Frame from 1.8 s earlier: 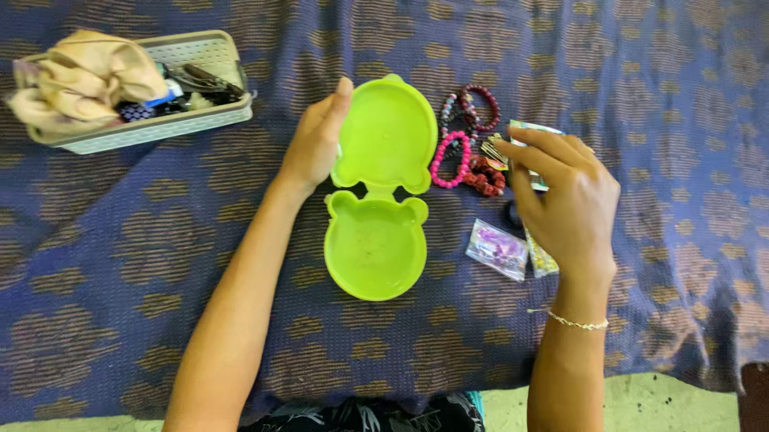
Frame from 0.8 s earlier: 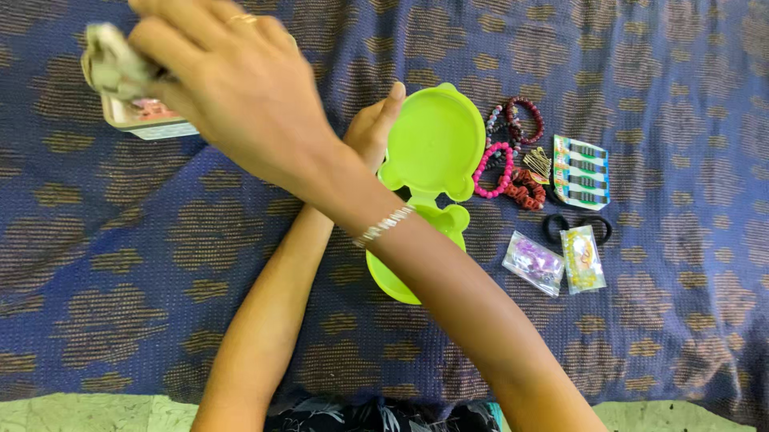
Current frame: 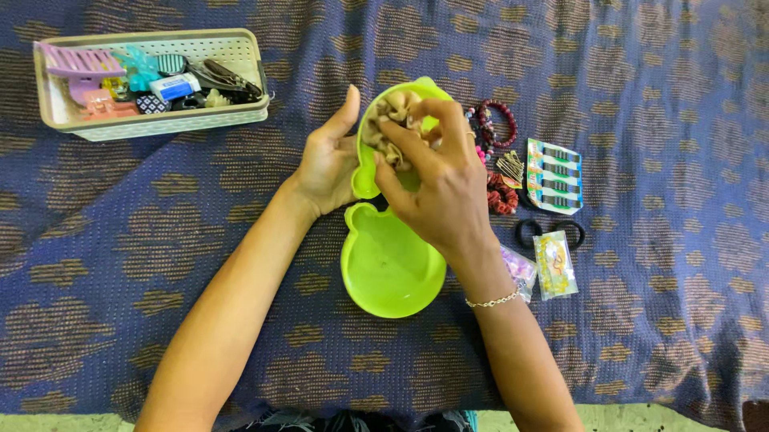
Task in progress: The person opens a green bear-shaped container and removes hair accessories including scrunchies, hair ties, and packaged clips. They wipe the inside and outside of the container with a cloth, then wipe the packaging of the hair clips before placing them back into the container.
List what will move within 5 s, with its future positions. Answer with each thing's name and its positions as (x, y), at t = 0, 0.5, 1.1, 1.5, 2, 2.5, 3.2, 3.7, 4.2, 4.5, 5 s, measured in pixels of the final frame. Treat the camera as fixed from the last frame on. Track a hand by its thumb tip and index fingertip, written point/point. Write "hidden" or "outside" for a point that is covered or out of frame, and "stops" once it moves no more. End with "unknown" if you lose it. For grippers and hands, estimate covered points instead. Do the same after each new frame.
beige cloth: (398, 126) (363, 141) (373, 137) (358, 163) (366, 185) (411, 176) (413, 174) (420, 130) (370, 186) (398, 136) (370, 215)
left hand: (350, 91)/(424, 112) (335, 80)/(427, 97) (348, 88)/(431, 102) (345, 88)/(435, 98) (332, 85)/(425, 87) (347, 89)/(427, 93) (345, 94)/(426, 90) (353, 96)/(426, 93) (349, 94)/(435, 108) (349, 96)/(429, 113) (357, 111)/(436, 114)
right hand: (385, 162)/(388, 128) (377, 169)/(363, 143) (380, 164)/(371, 140) (375, 193)/(359, 176) (376, 212)/(348, 201) (415, 192)/(397, 180) (420, 209)/(413, 168) (421, 180)/(418, 117) (403, 210)/(375, 196) (413, 177)/(393, 149) (412, 230)/(375, 220)

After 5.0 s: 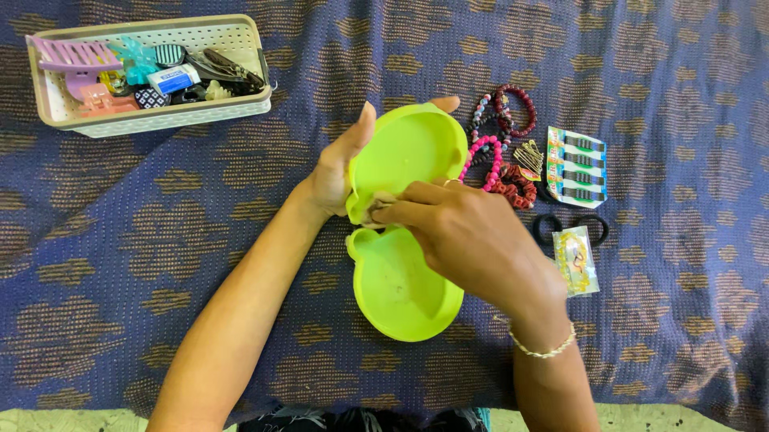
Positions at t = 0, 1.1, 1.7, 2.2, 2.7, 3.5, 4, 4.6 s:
green bear-shaped hinged container: (402, 223) (398, 204) (400, 211) (400, 212) (392, 216) stops
beige cloth: (377, 211) (390, 234) (376, 266) (420, 232) (395, 272) (403, 282) (390, 284) (363, 311)
left hand: (364, 103)/(447, 105) (340, 106)/(437, 87) (358, 111)/(441, 97) (364, 123)/(445, 101) (366, 121)/(449, 107) (365, 134)/(455, 111) (370, 132)/(458, 115) (378, 137)/(458, 114)
right hand: (421, 228)/(382, 217) (385, 256)/(381, 231) (382, 280)/(377, 257) (424, 252)/(426, 231) (408, 284)/(408, 275) (421, 302)/(402, 280) (413, 297)/(392, 278) (382, 318)/(380, 313)

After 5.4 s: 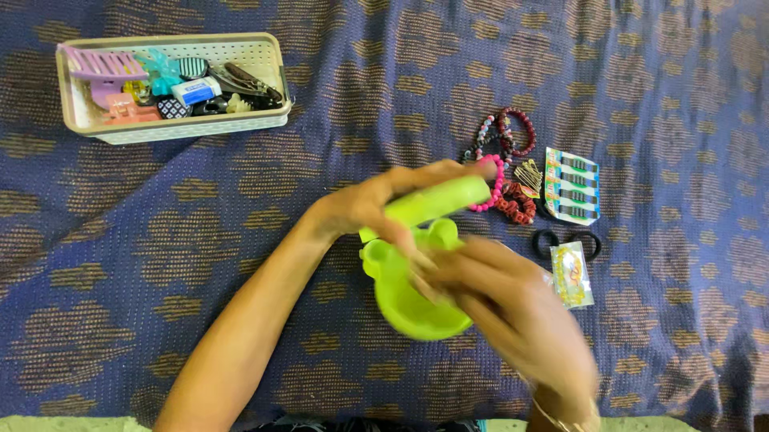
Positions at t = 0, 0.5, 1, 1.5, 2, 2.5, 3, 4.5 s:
green bear-shaped hinged container: (422, 254) (446, 298) (445, 279) (458, 265) (468, 228) (467, 214) (466, 214) (427, 260)
beige cloth: (435, 274) (453, 297) (388, 319) (505, 322) (498, 250) (459, 255) (463, 268) (437, 282)
left hand: (404, 247)/(485, 171) (408, 375)/(493, 220) (405, 312)/(467, 209) (420, 308)/(465, 201) (444, 249)/(460, 182) (441, 228)/(452, 166) (435, 238)/(461, 165) (387, 316)/(469, 192)
right hand: (464, 295)/(434, 276) (474, 334)/(451, 314) (415, 344)/(390, 323) (504, 326)/(502, 324) (489, 263)/(493, 257) (452, 272)/(444, 264) (452, 274)/(442, 271) (442, 300)/(429, 288)

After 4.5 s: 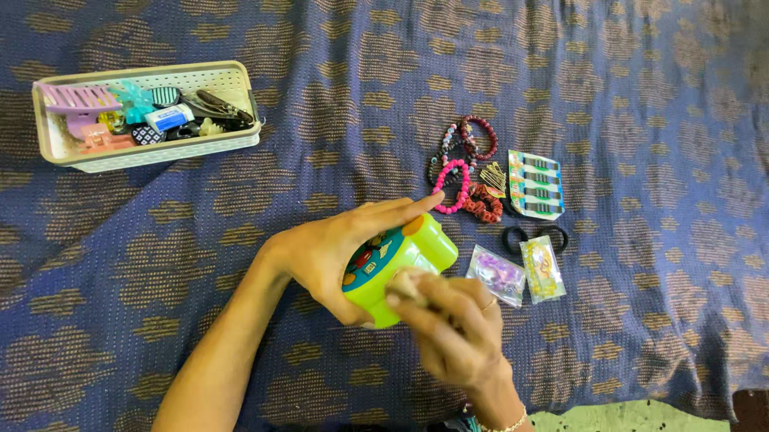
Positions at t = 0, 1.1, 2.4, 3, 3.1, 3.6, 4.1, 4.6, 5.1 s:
green bear-shaped hinged container: (398, 268) (396, 258) (372, 257) (361, 264) (361, 265) (385, 243) (387, 221) (347, 242) (347, 242)
beige cloth: (408, 288) (429, 272) (417, 227) (402, 241) (400, 244) (426, 230) (483, 212) (524, 143) (638, 151)
left hand: (363, 325)/(432, 200) (373, 321)/(426, 166) (384, 190)/(368, 179) (357, 157)/(419, 175) (351, 150)/(418, 174) (353, 259)/(414, 157) (351, 254)/(386, 121) (347, 149)/(336, 112) (359, 154)/(356, 150)
right hand: (416, 304)/(400, 295) (441, 295)/(420, 284) (433, 246)/(416, 232) (364, 328)/(365, 238) (361, 334)/(363, 239) (405, 295)/(390, 205) (470, 166)/(441, 162) (524, 113)/(506, 100) (690, 125)/(665, 101)

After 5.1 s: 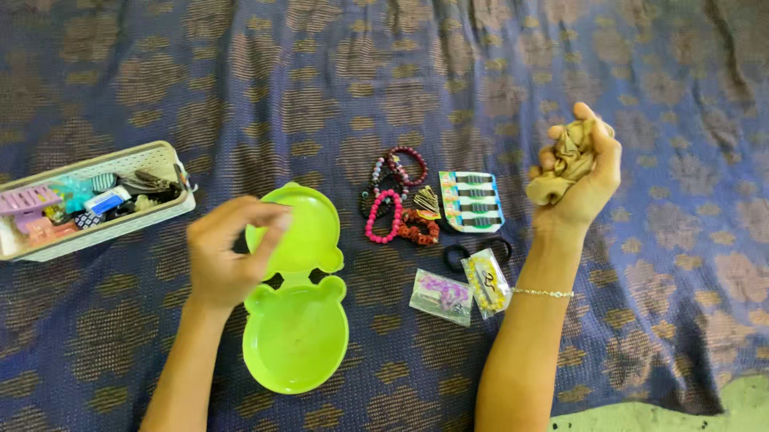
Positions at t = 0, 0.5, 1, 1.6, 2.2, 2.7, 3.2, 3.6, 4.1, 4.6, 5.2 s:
beige cloth: (567, 160) (570, 160) (576, 148) (367, 134) (346, 178) (307, 170) (287, 183) (252, 204) (351, 175) (351, 174) (347, 182)
card of black bobby pins: (471, 202) (476, 202) (484, 167) (242, 190) (260, 179) (271, 181) (252, 186) (277, 180) (257, 197) (235, 190) (237, 187)
left hand: (287, 212)/(285, 209) (469, 220)/(461, 162) (480, 166)/(476, 140) (201, 117)/(261, 75) (113, 122)/(341, 79) (186, 131)/(348, 101) (156, 149)/(349, 96) (142, 187)/(352, 114) (125, 195)/(349, 97) (100, 164)/(330, 84) (108, 152)/(324, 88)
right hand: (605, 129)/(579, 110) (599, 140)/(595, 110) (604, 136)/(608, 136) (359, 143)/(375, 119) (309, 166)/(346, 138) (310, 178)/(311, 160) (302, 190)/(294, 171) (270, 214)/(264, 197) (339, 162)/(342, 144) (335, 160)/(343, 148) (330, 165)/(335, 150)

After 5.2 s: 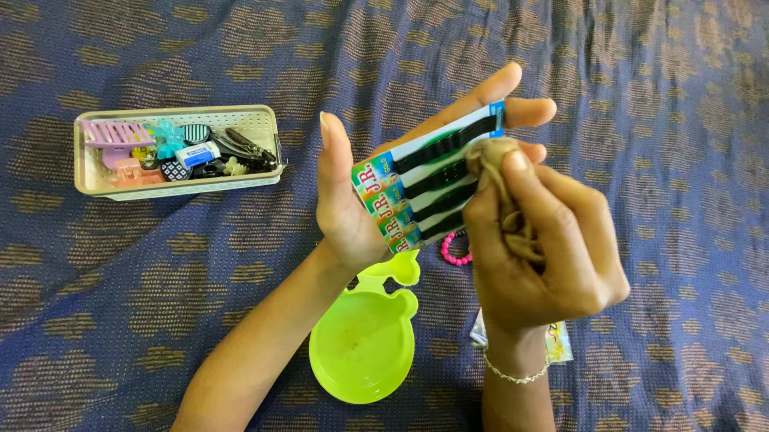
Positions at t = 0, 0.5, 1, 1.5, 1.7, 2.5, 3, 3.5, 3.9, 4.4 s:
beige cloth: (505, 192) (479, 187) (473, 188) (489, 185) (380, 223) (493, 182) (454, 191) (386, 222) (436, 201) (485, 202)
card of black bobby pins: (428, 178) (428, 170) (414, 165) (417, 164) (418, 158) (404, 158) (401, 150) (386, 135) (387, 142) (389, 135)
left hand: (308, 114)/(498, 92) (283, 111)/(490, 94) (260, 116)/(471, 89) (273, 114)/(473, 86) (267, 110)/(471, 85) (252, 110)/(463, 73) (238, 98)/(462, 56) (207, 92)/(433, 52) (204, 91)/(440, 51) (196, 77)/(440, 45)
right hand: (484, 171)/(509, 159) (462, 176)/(488, 161) (458, 173)/(481, 163) (481, 166)/(505, 161) (386, 215)/(398, 200) (472, 163)/(491, 151) (438, 175)/(456, 168) (383, 219)/(395, 202) (424, 195)/(439, 181) (452, 176)/(475, 163)

